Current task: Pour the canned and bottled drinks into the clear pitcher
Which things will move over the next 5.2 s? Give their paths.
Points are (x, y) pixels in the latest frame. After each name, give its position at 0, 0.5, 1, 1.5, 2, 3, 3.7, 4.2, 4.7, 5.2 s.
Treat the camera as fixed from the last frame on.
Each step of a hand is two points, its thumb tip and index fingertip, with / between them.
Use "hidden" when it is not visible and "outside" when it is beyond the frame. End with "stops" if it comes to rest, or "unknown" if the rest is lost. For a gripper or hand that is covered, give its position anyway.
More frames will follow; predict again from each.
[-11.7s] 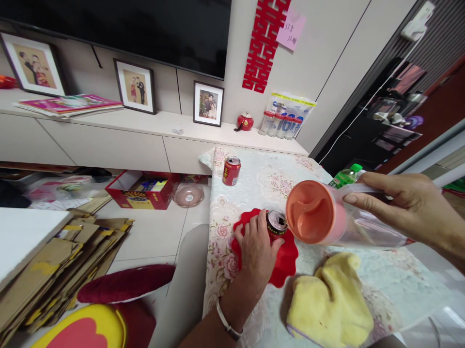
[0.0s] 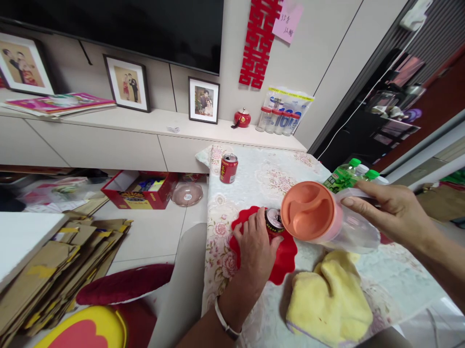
open red drink can with dark band: (274, 223) (273, 223) (273, 225) (269, 226) (268, 226) (275, 234) (277, 244) (280, 245) (300, 260) (275, 234)
clear pitcher with orange lid: hidden (327, 216) (320, 206) (316, 200) (319, 202) (340, 205) stops
yellow cloth: (328, 302) (328, 302) (328, 302) (328, 302) (328, 302) (347, 278) (336, 260) (332, 264) (324, 253) (314, 278)
left hand: (272, 236)/(265, 211) (273, 234)/(264, 210) (271, 234)/(263, 210) (268, 232)/(261, 210) (271, 231)/(259, 209) (284, 242)/(272, 213) (294, 255)/(276, 220) (297, 258)/(283, 224) (321, 278)/(297, 233) (297, 243)/(265, 209)

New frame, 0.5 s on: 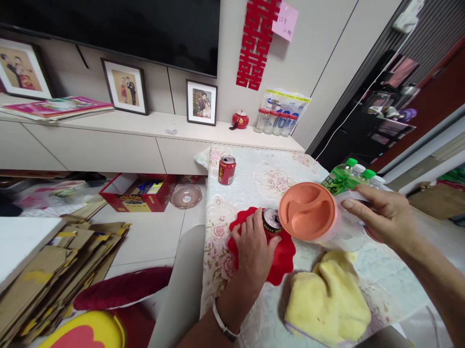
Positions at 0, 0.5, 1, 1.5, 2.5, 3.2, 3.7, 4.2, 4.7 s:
open red drink can with dark band: (271, 224) (271, 226) (267, 227) (266, 227) (272, 235) (274, 245) (278, 246) (297, 261) (272, 235)
clear pitcher with orange lid: (323, 216) (317, 206) (314, 200) (316, 203) (336, 205) stops
yellow cloth: (327, 302) (327, 302) (327, 302) (327, 302) (344, 277) (332, 259) (328, 264) (321, 253) (311, 278)
left hand: (271, 235)/(262, 211) (269, 235)/(261, 211) (266, 233)/(259, 211) (269, 232)/(257, 210) (282, 243)/(270, 214) (292, 256)/(274, 221) (295, 258)/(281, 225) (318, 278)/(294, 233) (294, 244)/(263, 210)

